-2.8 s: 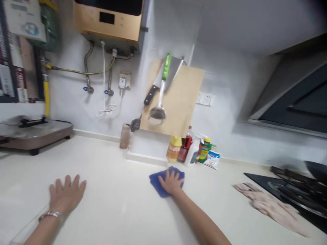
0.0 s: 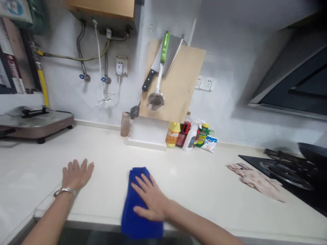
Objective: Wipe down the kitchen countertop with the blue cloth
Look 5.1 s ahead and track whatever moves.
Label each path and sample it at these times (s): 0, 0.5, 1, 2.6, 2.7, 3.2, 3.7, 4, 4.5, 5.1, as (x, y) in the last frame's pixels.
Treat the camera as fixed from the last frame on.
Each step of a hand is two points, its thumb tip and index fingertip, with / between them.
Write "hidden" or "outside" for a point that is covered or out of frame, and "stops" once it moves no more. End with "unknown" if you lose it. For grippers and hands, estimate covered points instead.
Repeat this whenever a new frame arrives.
blue cloth: (142, 203) (175, 171) (115, 169) (110, 198) (127, 199) (172, 194) (168, 193) (172, 192) (168, 195) (113, 166)
left hand: (92, 163)/(84, 159) (92, 166)/(84, 160) (89, 162)/(83, 153) (116, 170)/(118, 165) (128, 174)/(128, 168) (169, 192)/(168, 179) (179, 183)/(173, 169) (182, 189)/(186, 187) (181, 194)/(176, 177) (125, 160)/(121, 153)
right hand: (133, 208)/(132, 182) (169, 169)/(172, 161) (108, 171)/(112, 157) (99, 209)/(91, 185) (119, 208)/(113, 184) (179, 186)/(172, 175) (193, 172)/(187, 169) (178, 167)/(174, 164) (183, 163)/(178, 163) (177, 178)/(171, 179)

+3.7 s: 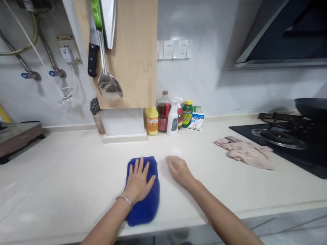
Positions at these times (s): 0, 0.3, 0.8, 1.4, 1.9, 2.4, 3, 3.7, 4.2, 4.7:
blue cloth: (143, 191) (143, 191) (142, 194) (84, 173) (75, 155) (81, 156) (124, 190) (153, 167) (95, 165) (121, 179)
left hand: (154, 177)/(149, 163) (154, 186)/(160, 182) (155, 190)/(151, 171) (96, 164)/(94, 157) (86, 149)/(83, 144) (92, 150)/(90, 144) (138, 185)/(135, 169) (165, 165)/(161, 154) (108, 158)/(104, 152) unknown
right hand: (170, 162)/(165, 159) (155, 160)/(151, 157) (159, 154)/(156, 155) (150, 174)/(143, 176) (145, 173)/(139, 176) unknown

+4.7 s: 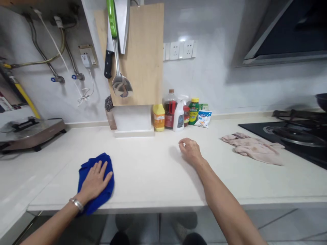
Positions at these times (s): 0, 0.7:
blue cloth: (131, 166) (179, 191)
right hand: (182, 144)/(179, 145) (212, 158)/(206, 156)

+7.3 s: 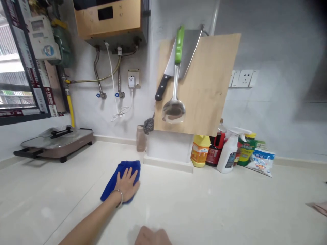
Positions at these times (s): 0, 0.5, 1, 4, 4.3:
blue cloth: (122, 182) (124, 177) (126, 173) (35, 239) outside

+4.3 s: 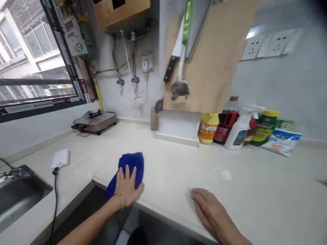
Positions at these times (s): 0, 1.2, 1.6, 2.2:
blue cloth: (126, 176) (239, 214) (318, 222) (291, 175)
right hand: (197, 202)/(189, 197) (225, 199)/(231, 182) (288, 201)/(288, 186) (275, 164)/(287, 161)

